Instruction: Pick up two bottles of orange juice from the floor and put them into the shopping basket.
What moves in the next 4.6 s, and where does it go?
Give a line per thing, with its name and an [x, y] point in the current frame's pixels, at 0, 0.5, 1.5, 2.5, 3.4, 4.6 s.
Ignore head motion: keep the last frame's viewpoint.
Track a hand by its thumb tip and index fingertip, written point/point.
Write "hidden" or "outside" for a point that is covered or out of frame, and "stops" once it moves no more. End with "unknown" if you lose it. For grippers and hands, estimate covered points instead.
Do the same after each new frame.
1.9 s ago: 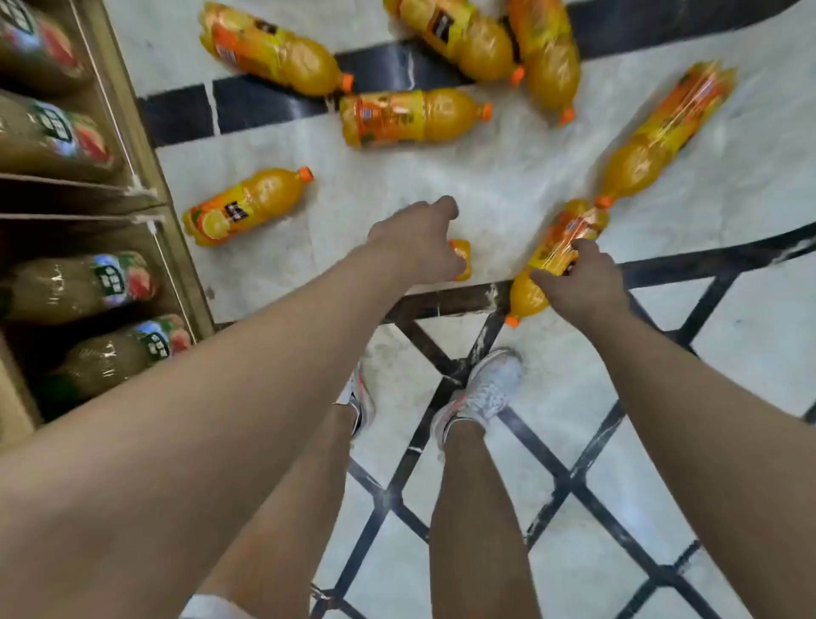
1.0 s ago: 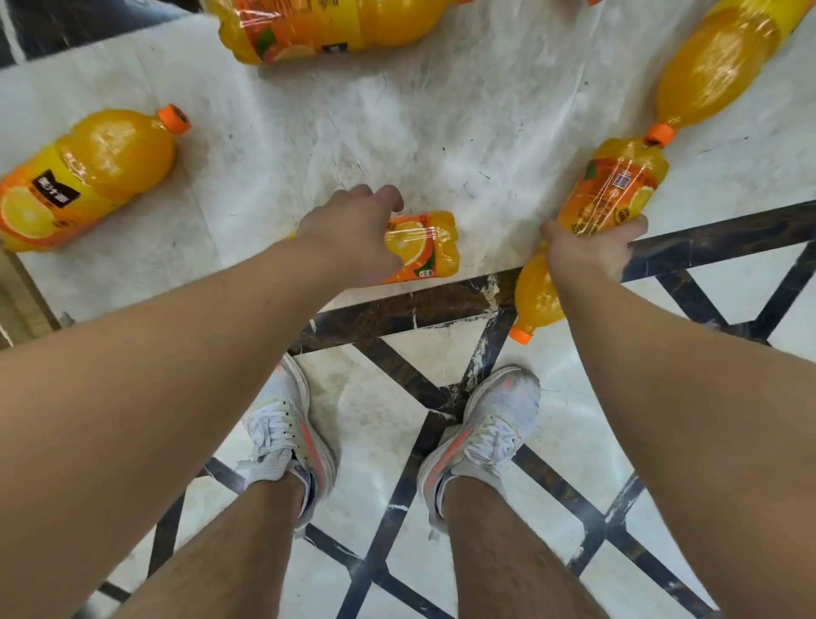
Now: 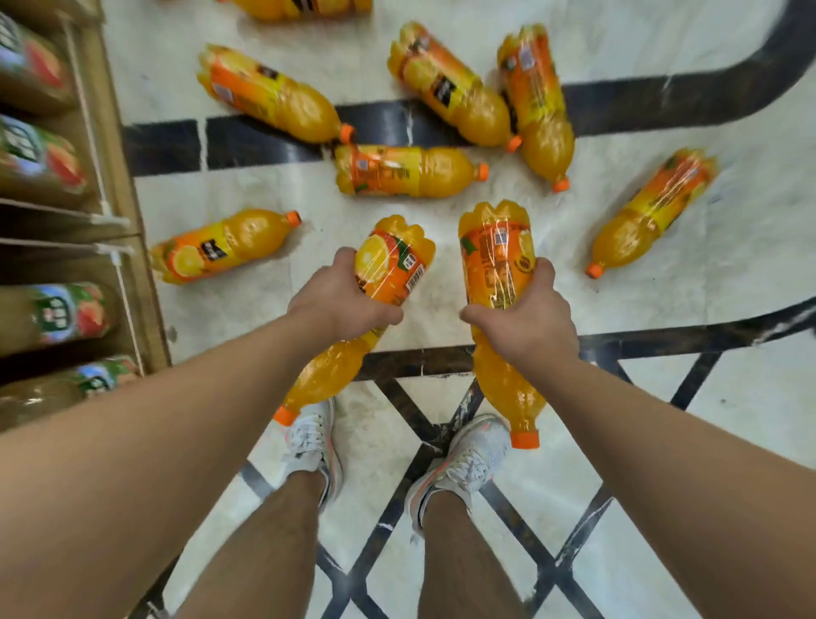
orange juice bottle: [357, 316] hidden hidden hidden hidden outside
orange juice bottle: [502, 319] hidden hidden hidden outside outside

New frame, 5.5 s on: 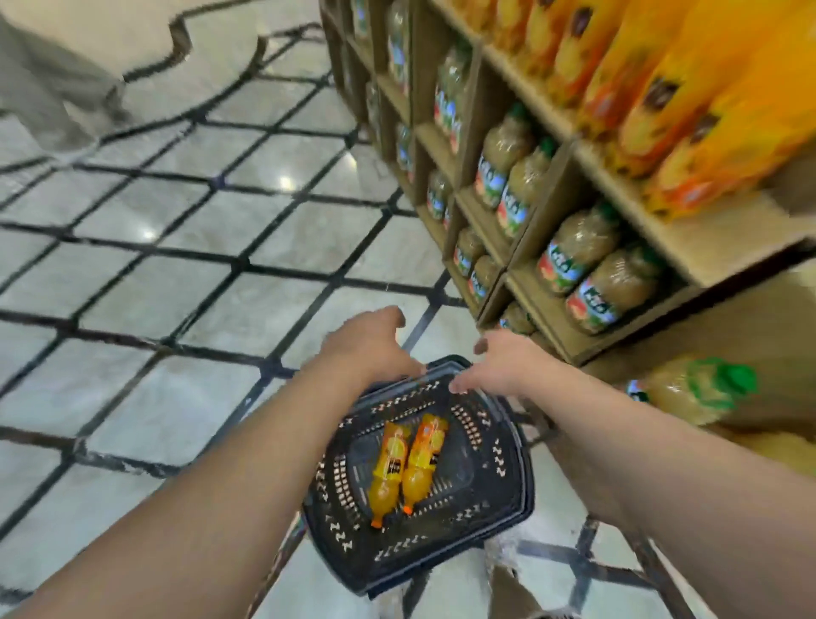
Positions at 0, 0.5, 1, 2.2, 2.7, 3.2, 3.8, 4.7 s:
left hand: [427, 369]/[404, 324] outside unknown

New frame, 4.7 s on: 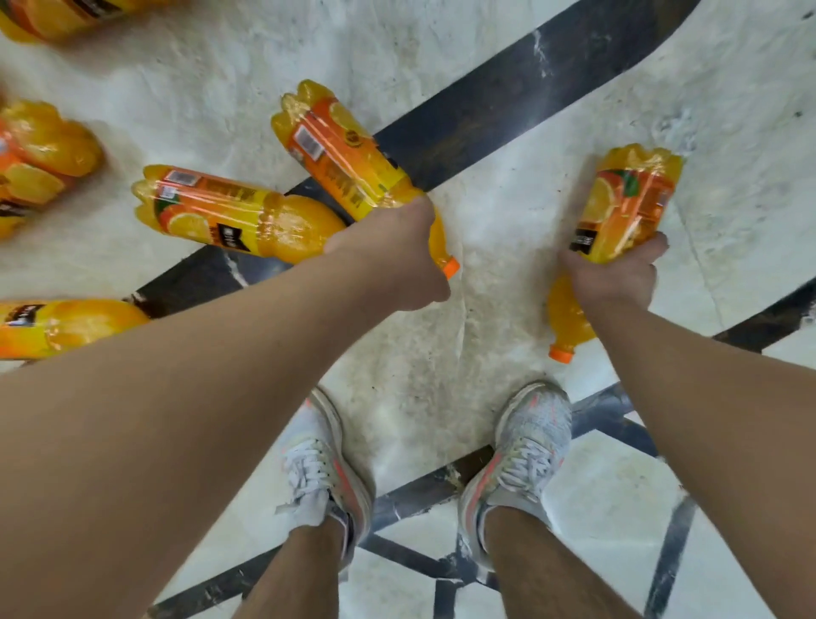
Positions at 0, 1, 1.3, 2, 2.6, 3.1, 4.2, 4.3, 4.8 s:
orange juice bottle: [609, 249] [346, 302] [326, 285] [219, 260] hidden hidden hidden hidden hidden
orange juice bottle: [263, 328] [263, 328] [250, 334] [140, 359] hidden hidden hidden hidden hidden
left hand: [446, 288]/[426, 226] [263, 372]/[240, 303] [253, 383]/[223, 303] [151, 426]/[66, 343] unknown
right hand: [565, 251]/[653, 239] [272, 324]/[351, 232] [271, 314]/[328, 226] [15, 325]/[186, 124] unknown

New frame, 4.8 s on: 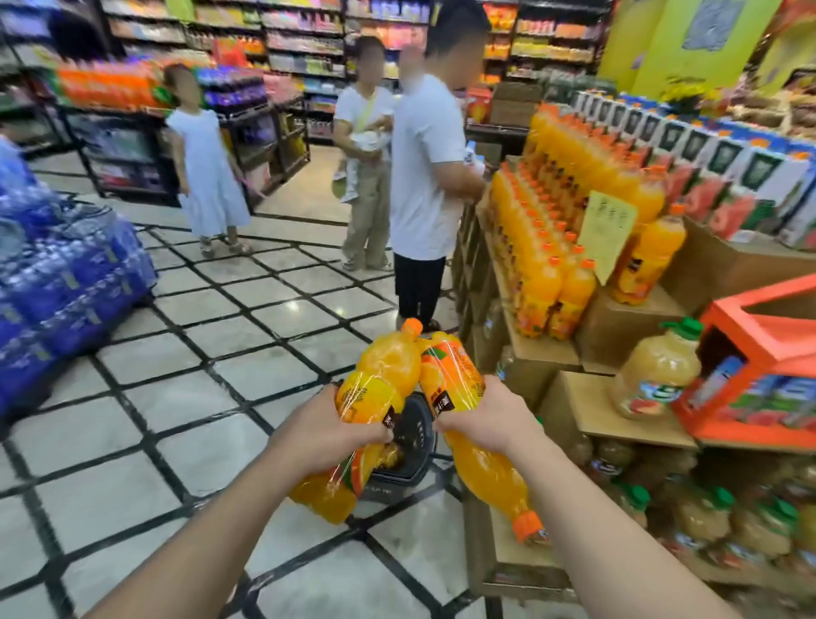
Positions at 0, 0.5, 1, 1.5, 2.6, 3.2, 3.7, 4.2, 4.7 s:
orange juice bottle: [477, 431] [428, 348] [418, 361] [398, 436] [384, 474] [383, 465] [381, 467] [381, 467] hidden
orange juice bottle: [365, 419] [355, 333] [370, 337] [374, 399] [361, 443] [365, 446] [363, 438] [363, 438] hidden
left hand: [397, 434]/[357, 401] [380, 339]/[347, 329] [381, 345]/[363, 339] [379, 405]/[366, 403] [364, 451]/[352, 439] [358, 458]/[358, 440] [381, 397]/[394, 387] [444, 325]/[466, 316] [502, 344]/[545, 338]
right hand: [428, 421]/[471, 394] [397, 339]/[422, 325] [394, 341]/[418, 345] [384, 404]/[401, 429] [386, 458]/[396, 463] [381, 452]/[390, 452] [404, 398]/[419, 397] [458, 332]/[487, 341] [566, 383]/[626, 395]

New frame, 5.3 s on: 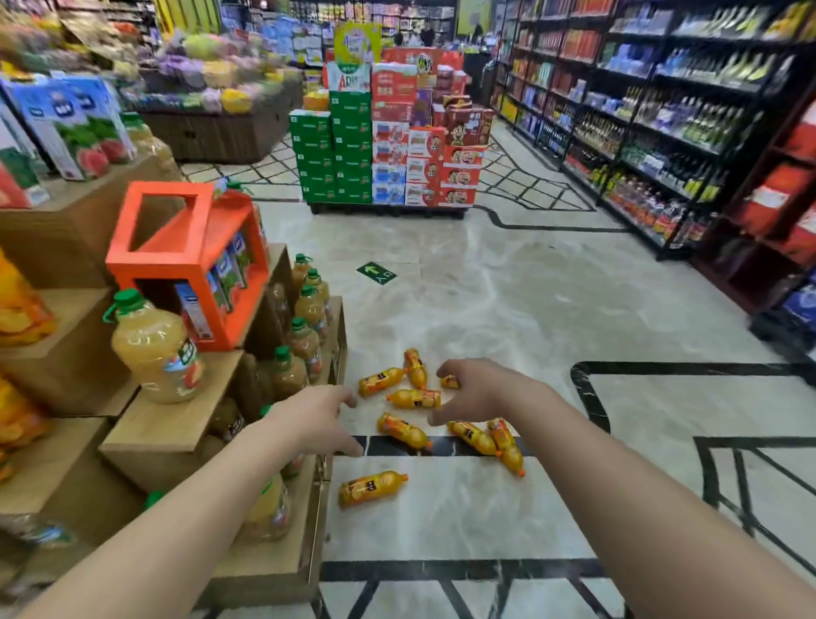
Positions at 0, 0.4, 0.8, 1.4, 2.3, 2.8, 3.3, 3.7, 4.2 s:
orange juice bottle: [403, 431] [403, 431] [403, 431] [403, 431] [403, 431] [402, 431] [404, 436] [402, 443] [398, 414]
orange juice bottle: [372, 486] [372, 486] [372, 486] [372, 486] [372, 486] [372, 486] [374, 487] [372, 499] [368, 455]
left hand: [365, 450]/[357, 400] [399, 395]/[390, 360] [385, 333]/[380, 312] [388, 317]/[375, 308] [390, 427]/[378, 422] [384, 454]/[375, 448] [386, 481]/[377, 468] [371, 499]/[370, 479] [379, 445]/[360, 451]
right hand: [426, 417]/[437, 369] [447, 376]/[450, 343] [426, 321]/[433, 304] [405, 308]/[405, 301] [394, 420]/[401, 410] [395, 440]/[402, 419] [393, 437]/[404, 426] [391, 444]/[401, 432] [385, 413]/[396, 403]

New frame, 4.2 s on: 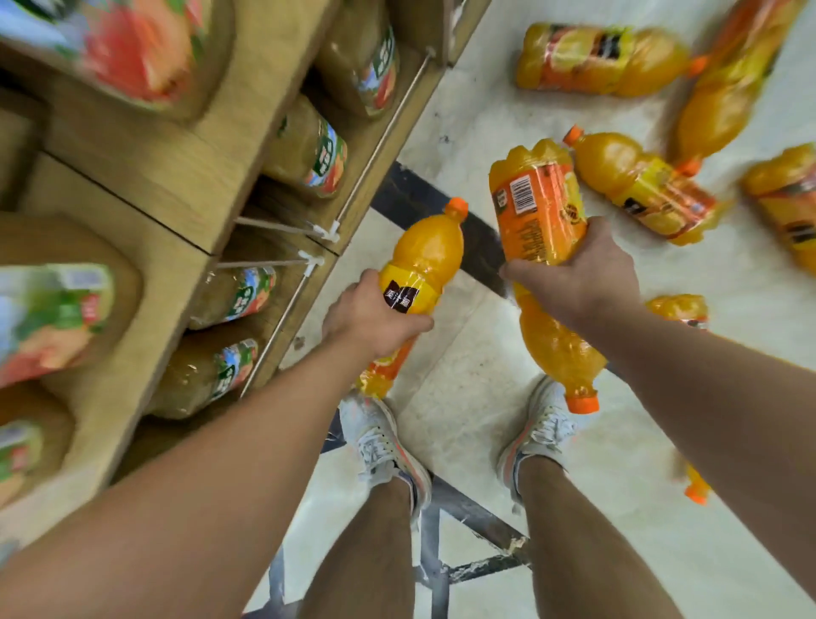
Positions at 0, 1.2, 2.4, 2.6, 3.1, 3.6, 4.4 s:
orange juice bottle: [548, 271] hidden hidden hidden hidden hidden outside
orange juice bottle: [408, 296] hidden hidden hidden hidden hidden outside

